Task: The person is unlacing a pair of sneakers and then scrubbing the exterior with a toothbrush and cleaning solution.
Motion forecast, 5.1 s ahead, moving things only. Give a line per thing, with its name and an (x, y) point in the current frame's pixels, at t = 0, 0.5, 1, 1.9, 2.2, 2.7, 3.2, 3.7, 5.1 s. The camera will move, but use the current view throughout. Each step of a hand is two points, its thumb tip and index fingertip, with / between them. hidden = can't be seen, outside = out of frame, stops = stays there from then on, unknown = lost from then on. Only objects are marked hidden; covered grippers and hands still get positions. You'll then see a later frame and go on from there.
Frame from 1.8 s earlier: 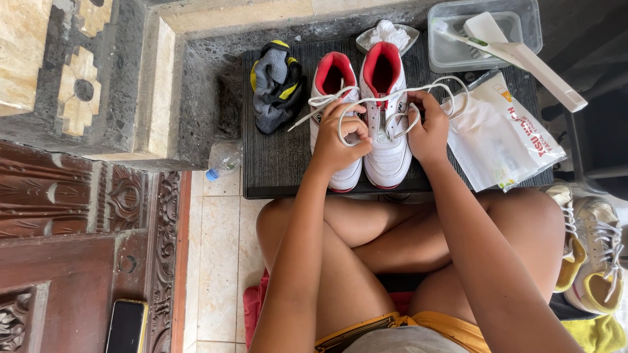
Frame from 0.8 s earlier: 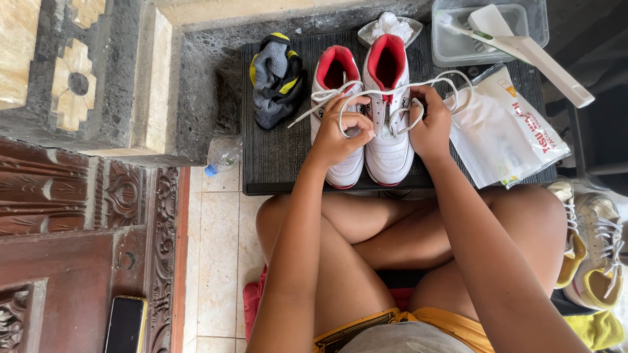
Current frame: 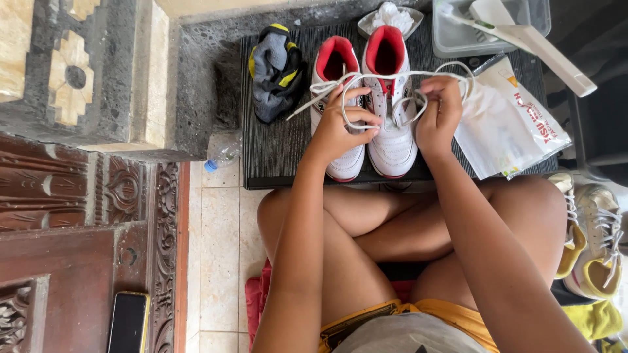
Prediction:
white shoelace: (412, 76) (410, 73) (408, 74) (408, 74) (410, 73) (412, 73) (424, 89) (425, 87) (414, 80)
left hand: (378, 131)/(377, 126) (379, 124)/(377, 121) (379, 123)/(375, 122) (365, 109)/(367, 112) (351, 103)/(349, 98) (320, 92)/(317, 107) (394, 102)/(389, 106) (376, 89)/(383, 100) (361, 76)/(377, 90)
right hand: (440, 96)/(423, 89) (387, 109)/(388, 108) (385, 113)/(387, 115) (395, 119)/(388, 118) (423, 108)/(407, 106) (425, 98)/(422, 99) (472, 79)/(466, 73) (497, 85)/(478, 83) (404, 116)/(407, 117)

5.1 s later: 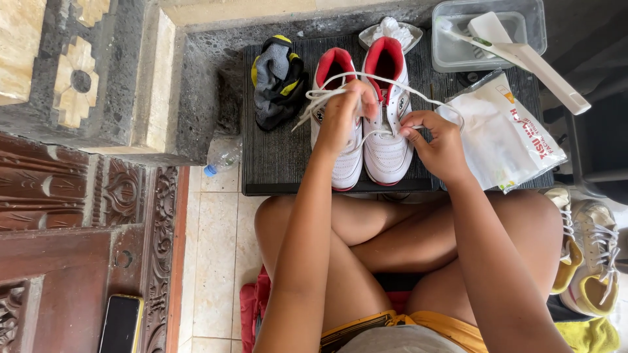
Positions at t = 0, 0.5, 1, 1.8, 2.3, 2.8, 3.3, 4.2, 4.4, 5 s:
left hand: (360, 89)/(375, 102) (375, 101)/(387, 102) (325, 79)/(362, 71) (340, 84)/(379, 75) (330, 85)/(366, 71) (324, 85)/(359, 68) (326, 85)/(362, 70) (340, 89)/(362, 73) (348, 92)/(364, 76) (350, 91)/(363, 74)
right hand: (401, 128)/(404, 129) (425, 111)/(418, 120) (433, 143)/(422, 158) (405, 126)/(408, 130) (402, 127)/(403, 129) (400, 126)/(402, 126) (422, 115)/(417, 121) (415, 118)/(408, 119) (402, 126)/(402, 126) (406, 123)/(405, 125)

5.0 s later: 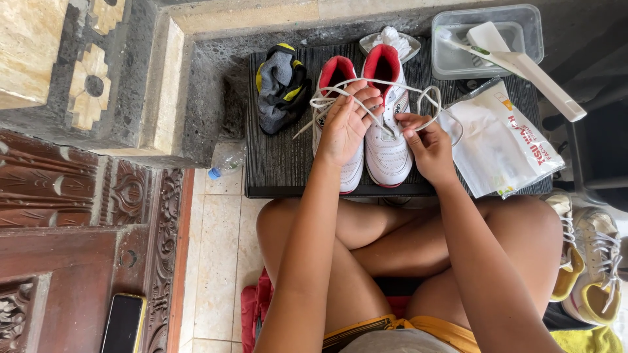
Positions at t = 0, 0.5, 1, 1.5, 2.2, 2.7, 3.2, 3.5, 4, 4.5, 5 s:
right hand: (406, 129)/(406, 131) (398, 135)/(404, 134) (416, 123)/(417, 124) (413, 125)/(411, 124) (401, 132)/(404, 133) (400, 136)/(404, 135) (415, 128)/(418, 128) (404, 131)/(406, 132) (405, 134)/(406, 133) (416, 126)/(415, 128) (422, 123)/(413, 127)

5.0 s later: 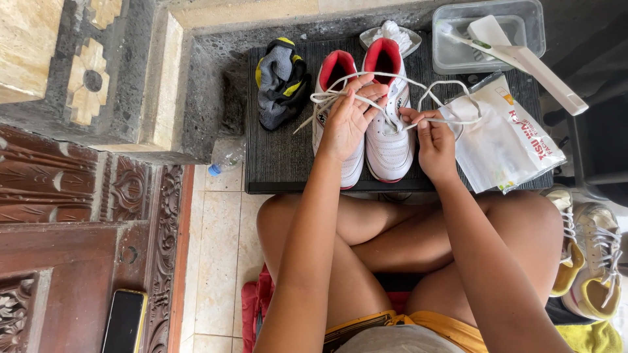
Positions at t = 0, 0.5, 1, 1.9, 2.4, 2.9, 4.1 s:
left hand: (351, 90)/(372, 75) (351, 90)/(372, 75) (351, 90)/(371, 74) (361, 93)/(375, 74) (361, 92)/(376, 73) (362, 93)/(374, 73) (369, 98)/(375, 73)
right hand: (422, 118)/(412, 123) (406, 128)/(404, 129) (407, 128)/(408, 128) (416, 125)/(415, 128) (407, 126)/(406, 128) (410, 128)/(412, 127) (425, 120)/(422, 125)

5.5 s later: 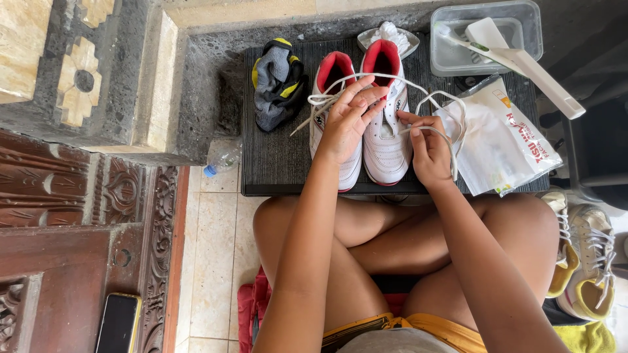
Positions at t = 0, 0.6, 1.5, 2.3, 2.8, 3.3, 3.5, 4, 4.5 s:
left hand: (366, 101)/(372, 76) (366, 102)/(372, 77) (367, 102)/(374, 77) (394, 129)/(381, 123) (392, 125)/(394, 119) (391, 136)/(392, 117) (391, 135)/(390, 116) (392, 136)/(398, 102) (400, 134)/(401, 93)

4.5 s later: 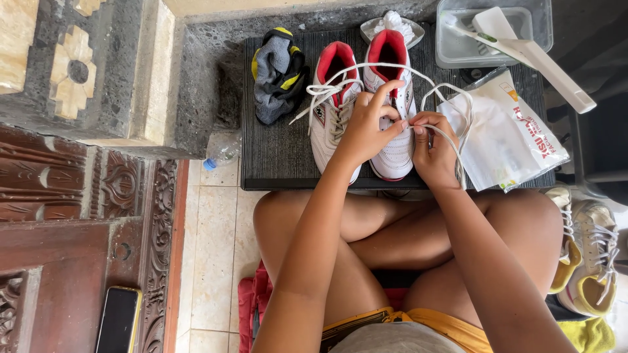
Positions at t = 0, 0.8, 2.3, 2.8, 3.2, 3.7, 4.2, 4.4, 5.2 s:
white shoelace: (435, 90) (442, 101) (453, 111) (463, 108) stops
white and green toothbrush: (488, 38) (488, 38) (488, 38) (488, 38) (490, 37) (490, 41) (494, 51) (494, 51) (496, 42)
left hand: (403, 127)/(405, 85) (395, 115)/(381, 78) (391, 109)/(366, 64) (392, 113)/(358, 72) (385, 110)/(352, 78) (382, 108)/(349, 77) (384, 109)/(354, 79) stops
right hand: (420, 121)/(418, 125) (439, 115)/(428, 145) (455, 90)/(449, 111) (510, 71)/(499, 61) (517, 66)/(516, 49) (525, 68)/(519, 57) (512, 65)/(515, 57) (510, 61)/(512, 59) (510, 45)/(508, 36)

